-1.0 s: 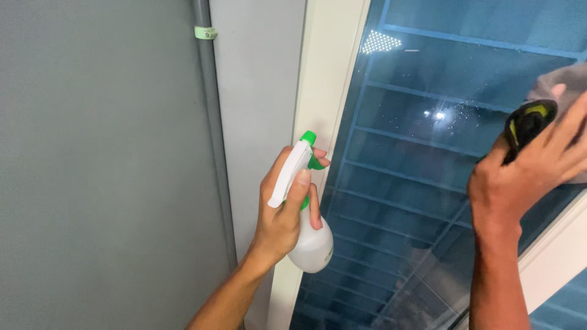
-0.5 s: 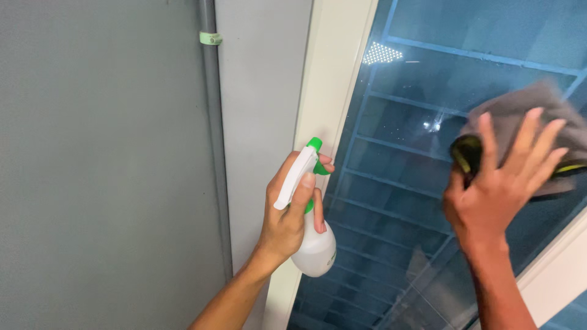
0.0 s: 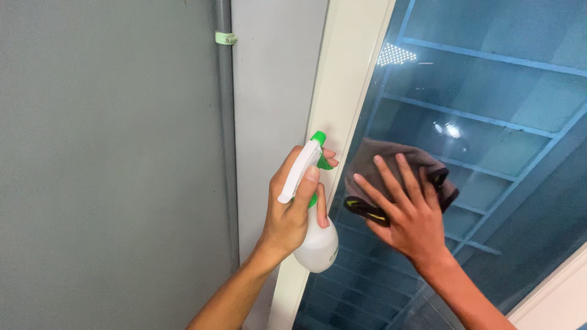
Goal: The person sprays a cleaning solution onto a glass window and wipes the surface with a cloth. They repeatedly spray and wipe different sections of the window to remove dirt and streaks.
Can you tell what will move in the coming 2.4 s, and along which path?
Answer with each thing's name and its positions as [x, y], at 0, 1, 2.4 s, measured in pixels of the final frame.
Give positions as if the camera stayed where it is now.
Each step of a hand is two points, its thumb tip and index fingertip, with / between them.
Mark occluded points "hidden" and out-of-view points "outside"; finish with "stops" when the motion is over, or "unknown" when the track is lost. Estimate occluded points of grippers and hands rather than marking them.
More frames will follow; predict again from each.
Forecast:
white spray bottle with green nozzle: [314, 207] [328, 207] [431, 214]
gray cleaning cloth with black and yellow trim: [400, 180] [418, 141] outside
left hand: [313, 166]/[332, 158] [330, 166]/[349, 156] [440, 168]/[453, 157]
right hand: [363, 212]/[358, 171] [381, 175]/[374, 137] outside

